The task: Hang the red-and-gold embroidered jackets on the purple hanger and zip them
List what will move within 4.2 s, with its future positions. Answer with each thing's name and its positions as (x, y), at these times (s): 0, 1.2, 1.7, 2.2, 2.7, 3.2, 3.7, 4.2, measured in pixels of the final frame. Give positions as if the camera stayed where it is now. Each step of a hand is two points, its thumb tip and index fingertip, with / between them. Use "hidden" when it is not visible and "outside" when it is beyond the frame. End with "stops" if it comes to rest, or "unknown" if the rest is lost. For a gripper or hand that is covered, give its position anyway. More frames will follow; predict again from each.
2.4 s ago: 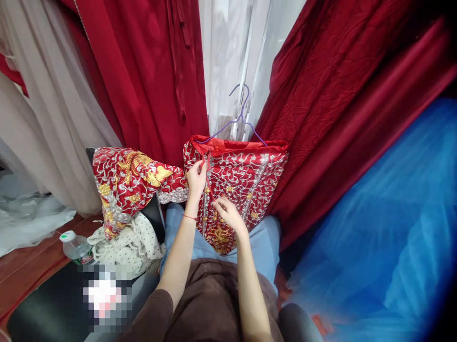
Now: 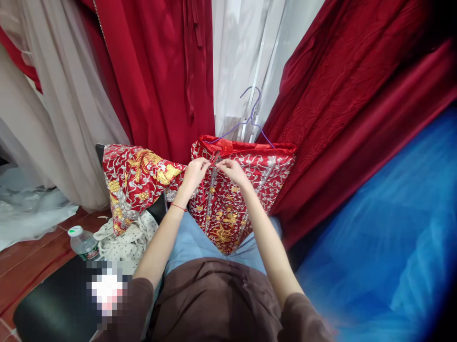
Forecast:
left hand: (210, 163)/(210, 167) (213, 155)/(213, 162) (214, 139)/(217, 145) (208, 146)/(213, 149) (204, 140)/(206, 142) (225, 165)/(220, 164) (209, 144)/(210, 149) (202, 140)/(203, 143)
right hand: (215, 165)/(218, 168) (226, 151)/(226, 156) (229, 141)/(227, 146) (234, 146)/(232, 149) (226, 155)/(222, 161) (219, 158)/(214, 157) (229, 150)/(226, 150) (235, 147)/(234, 146)

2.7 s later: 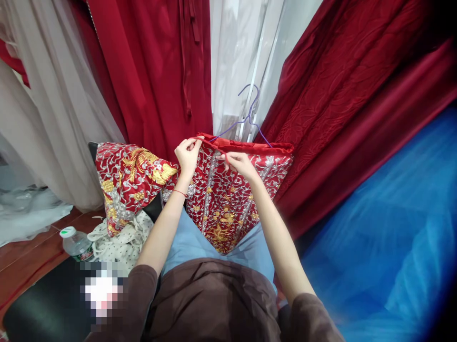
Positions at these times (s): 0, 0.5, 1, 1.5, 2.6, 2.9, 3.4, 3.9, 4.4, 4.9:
left hand: (202, 138)/(204, 141) (223, 165)/(218, 164) (206, 143)/(208, 148) (200, 139)/(201, 142) (212, 152)/(210, 145) (208, 145)/(210, 143) (200, 154)/(202, 152) (215, 151)/(213, 151) (200, 139)/(197, 145) (200, 137)/(198, 132)
right hand: (224, 155)/(220, 160) (217, 157)/(212, 157) (227, 150)/(225, 150) (234, 147)/(232, 146) (222, 148)/(222, 140) (217, 146)/(214, 140) (220, 148)/(217, 141) (217, 153)/(219, 154) (230, 149)/(228, 150) (254, 146)/(255, 142)

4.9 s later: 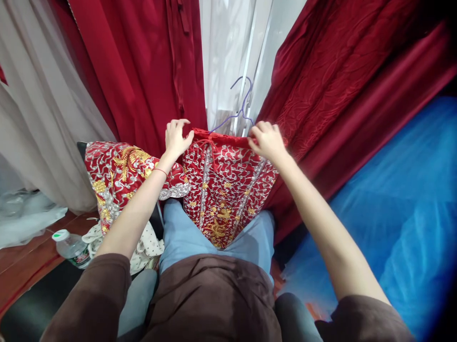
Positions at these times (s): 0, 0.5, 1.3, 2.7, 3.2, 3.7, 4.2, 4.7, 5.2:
red embroidered skirt: (226, 187) (234, 183) (223, 190) (246, 189) (246, 189) (246, 189) (232, 186) (237, 188) (240, 188)
red-and-gold embroidered jacket: (121, 176) (121, 176) (132, 175) (211, 174) (194, 180) (179, 183) (168, 198) (167, 169) (178, 176)
left hand: (193, 133)/(191, 128) (195, 129)/(195, 130) (167, 148)/(163, 154) (178, 145)/(184, 142) (205, 112)/(200, 110) (188, 95)/(168, 94) (170, 124)/(148, 119) (185, 87)/(166, 84) (207, 107)/(189, 100)
right hand: (247, 140)/(249, 137) (277, 137)/(276, 141) (207, 157)/(206, 146) (241, 144)/(244, 146) (209, 134)/(216, 132) (191, 102)/(192, 115) (201, 129)/(207, 141) (206, 131)/(212, 143) (208, 145)/(205, 141)

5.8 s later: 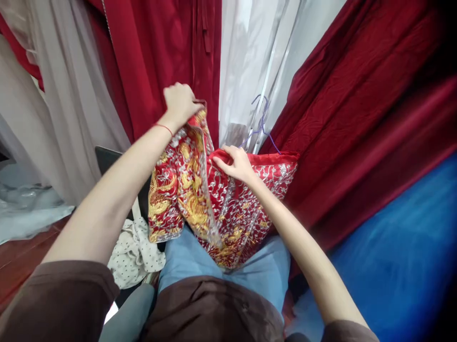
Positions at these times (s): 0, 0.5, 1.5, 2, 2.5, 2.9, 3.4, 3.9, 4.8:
red-and-gold embroidered jacket: (182, 181) (181, 199) (188, 183) (194, 168) (216, 144) (192, 151) (210, 142) (205, 189) (217, 184)
left hand: (208, 102)/(192, 100) (253, 139)/(238, 142) (257, 124)/(239, 133) (244, 133)/(240, 136) (208, 137)/(209, 135) (210, 124)/(206, 118) (203, 134)/(195, 129) (237, 148)/(233, 138) (270, 129)/(267, 127)
right hand: (213, 158)/(220, 161) (213, 167)/(212, 163) (250, 147)/(255, 154) unknown

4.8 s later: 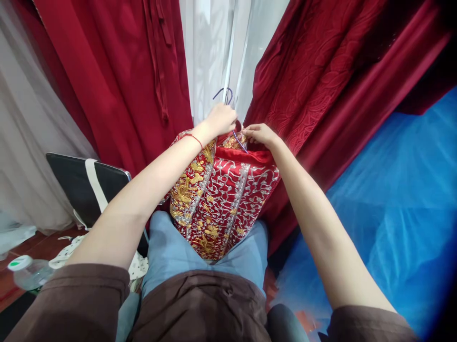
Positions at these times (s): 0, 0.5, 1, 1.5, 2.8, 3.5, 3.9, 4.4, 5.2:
red-and-gold embroidered jacket: (193, 181) (191, 184) (191, 184) (193, 183) (199, 182) (209, 174) (210, 176) (212, 187) (211, 188)
left hand: (236, 122)/(235, 120) (237, 132)/(236, 128) (236, 136)/(234, 129) (239, 136)/(238, 128) (238, 152)/(239, 147) (235, 146)/(239, 147) (237, 144)/(240, 145) (234, 144)/(238, 144) (235, 134)/(234, 134)
right hand: (239, 133)/(242, 136) (234, 139)/(238, 143) (233, 157)/(238, 157) (269, 131)/(267, 135) (270, 191)/(266, 186) (245, 199)/(250, 193) (250, 205)/(245, 205) (216, 200)/(212, 199) (238, 175)/(241, 169)

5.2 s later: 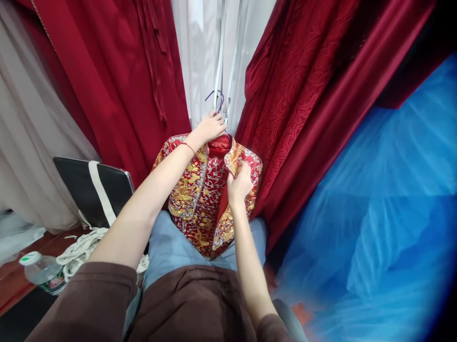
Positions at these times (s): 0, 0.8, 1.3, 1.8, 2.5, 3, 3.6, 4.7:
red-and-gold embroidered jacket: (207, 185) (209, 185) (205, 186) (205, 168) (209, 183) (210, 183) (210, 184) (205, 181)
left hand: (229, 133)/(228, 134) (224, 137)/(224, 130) (188, 135)/(187, 139) (177, 112)/(177, 120) (195, 135)/(192, 137) (196, 138)/(190, 141) (191, 139)/(186, 142) (207, 177)/(205, 181)
right hand: (233, 172)/(236, 167) (226, 142)/(230, 144) (236, 140)/(236, 138) (246, 126)/(247, 125) (230, 141)/(235, 147) (233, 141)/(235, 145) (233, 141)/(235, 144) (209, 154)/(222, 153)

